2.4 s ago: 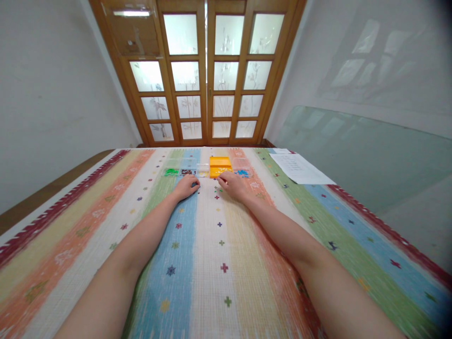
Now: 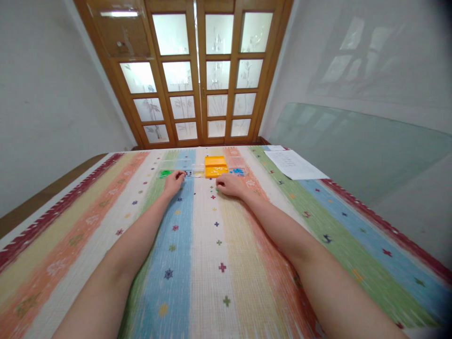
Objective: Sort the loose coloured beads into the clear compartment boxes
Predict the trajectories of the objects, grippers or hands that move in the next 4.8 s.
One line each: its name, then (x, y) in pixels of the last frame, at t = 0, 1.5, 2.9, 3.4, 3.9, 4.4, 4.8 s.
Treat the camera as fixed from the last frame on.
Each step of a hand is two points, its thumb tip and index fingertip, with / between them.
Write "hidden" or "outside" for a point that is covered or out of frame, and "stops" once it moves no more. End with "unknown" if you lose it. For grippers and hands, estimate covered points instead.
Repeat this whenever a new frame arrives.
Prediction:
left hand: (184, 175)/(186, 175) (223, 193)/(223, 192) (201, 193)/(202, 192) (196, 188)/(197, 188) (181, 176)/(183, 175) (161, 171)/(163, 170) (165, 174)/(166, 170)
right hand: (220, 186)/(218, 188) (226, 170)/(222, 173) (208, 190)/(206, 190) (204, 193)/(200, 194) (208, 192)/(204, 194) (209, 188)/(206, 189) (212, 187)/(209, 187)

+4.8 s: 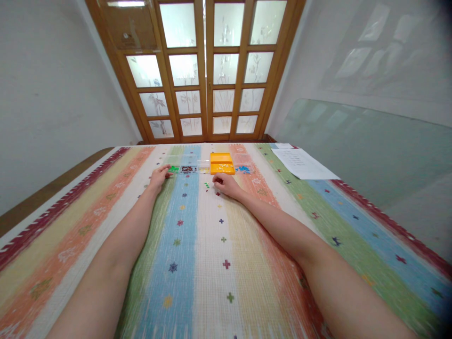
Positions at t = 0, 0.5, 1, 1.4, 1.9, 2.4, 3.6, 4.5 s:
left hand: (170, 169)/(171, 166) (178, 173)/(181, 168) (202, 186)/(206, 185) (206, 191)/(213, 191) (203, 192)/(211, 190) (204, 192)/(211, 187) (190, 181)/(195, 178) (205, 192)/(206, 192)
right hand: (217, 184)/(214, 184) (225, 172)/(221, 171) (226, 170)/(226, 160) (227, 171)/(225, 165) (226, 171)/(224, 167) (226, 171)/(223, 168) (209, 194)/(205, 193) (211, 189)/(205, 188)

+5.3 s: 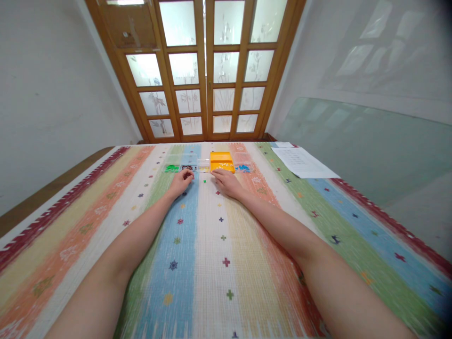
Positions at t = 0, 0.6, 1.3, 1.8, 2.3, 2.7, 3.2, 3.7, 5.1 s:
left hand: (193, 177)/(193, 177) (187, 171)/(187, 170) (191, 174)/(192, 165) (203, 186)/(208, 186) (199, 183)/(204, 182) (194, 178)/(198, 174) (178, 173)/(180, 167) (199, 184)/(204, 184) (189, 179)/(197, 173)
right hand: (216, 179)/(209, 175) (223, 173)/(218, 167) (218, 176)/(216, 172) (217, 179)/(214, 174) (215, 182)/(211, 176) (214, 185)/(208, 179) (212, 189)/(206, 185) (210, 189)/(203, 185) (223, 175)/(220, 170)

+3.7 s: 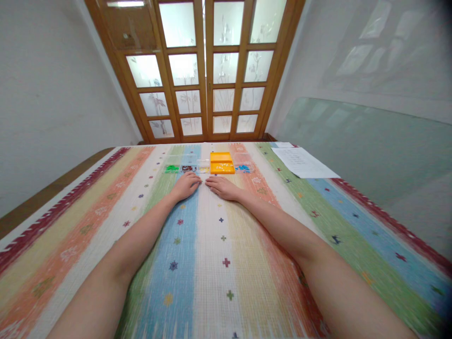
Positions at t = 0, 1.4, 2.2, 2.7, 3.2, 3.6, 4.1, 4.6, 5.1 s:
left hand: (199, 184)/(203, 185) (189, 180)/(197, 174) (180, 176)/(179, 167) (183, 170)/(184, 162) (207, 170)/(209, 160) (206, 179)/(209, 169) stops
right hand: (210, 189)/(203, 186) (223, 175)/(220, 170) (222, 176)/(219, 172) (232, 166)/(228, 161) (239, 160)/(239, 155) (239, 174)/(238, 171) (240, 172)/(240, 172) (231, 157)/(232, 157) (231, 158)/(230, 153)

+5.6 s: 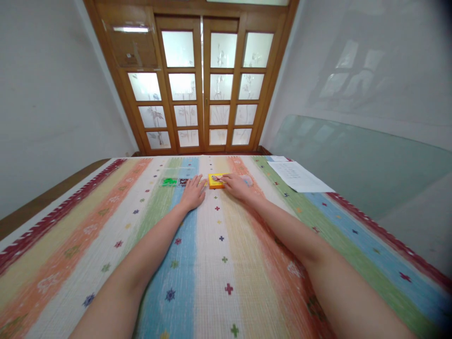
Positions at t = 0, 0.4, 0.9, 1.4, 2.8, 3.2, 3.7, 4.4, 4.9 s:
yellow plastic box: (220, 181) (221, 180) (221, 180) (221, 180) (221, 180) (221, 180) (219, 181) (225, 180) (242, 176)
clear box of green beads: (169, 182) (169, 182) (169, 182) hidden (169, 181) (169, 180) (166, 183) (171, 182) (193, 177)
clear box of dark beads: (185, 182) (185, 182) (185, 182) (185, 182) (185, 181) (185, 181) (186, 182) (189, 181) (210, 177)
clear box of pale beads: (203, 182) (203, 182) (203, 182) (203, 182) (199, 180) (199, 180) (201, 182) (205, 181) (223, 177)
clear box of blue beads: (245, 181) (245, 181) (245, 181) (245, 181) (245, 181) (245, 181) (244, 181) (247, 180) (263, 177)
left hand: (204, 193)/(207, 181) (205, 193)/(208, 182) (205, 193)/(208, 184) (187, 171)/(185, 165) (187, 194)/(188, 180) (187, 195)/(189, 181) (184, 190)/(183, 177) (190, 190)/(186, 179) (211, 188)/(206, 176)
right hand: (225, 184)/(219, 179) (218, 196)/(215, 181) (218, 195)/(215, 181) (219, 193)/(215, 184) (198, 191)/(198, 181) (198, 191)/(197, 181) (226, 185)/(225, 177) (232, 190)/(231, 180) (249, 187)/(247, 177)

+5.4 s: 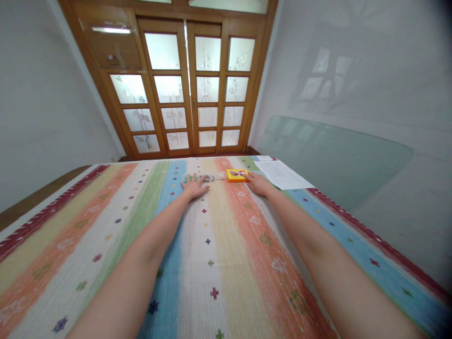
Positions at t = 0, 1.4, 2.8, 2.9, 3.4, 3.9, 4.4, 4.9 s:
left hand: (209, 187)/(204, 177) (198, 216)/(196, 199) (197, 210)/(196, 195) stops
right hand: (248, 184)/(243, 175) (199, 218)/(200, 200) (201, 208)/(200, 195) (201, 209)/(200, 195) (199, 213)/(200, 196) (199, 214)/(200, 197) (200, 214)/(199, 197) (203, 209)/(201, 196)

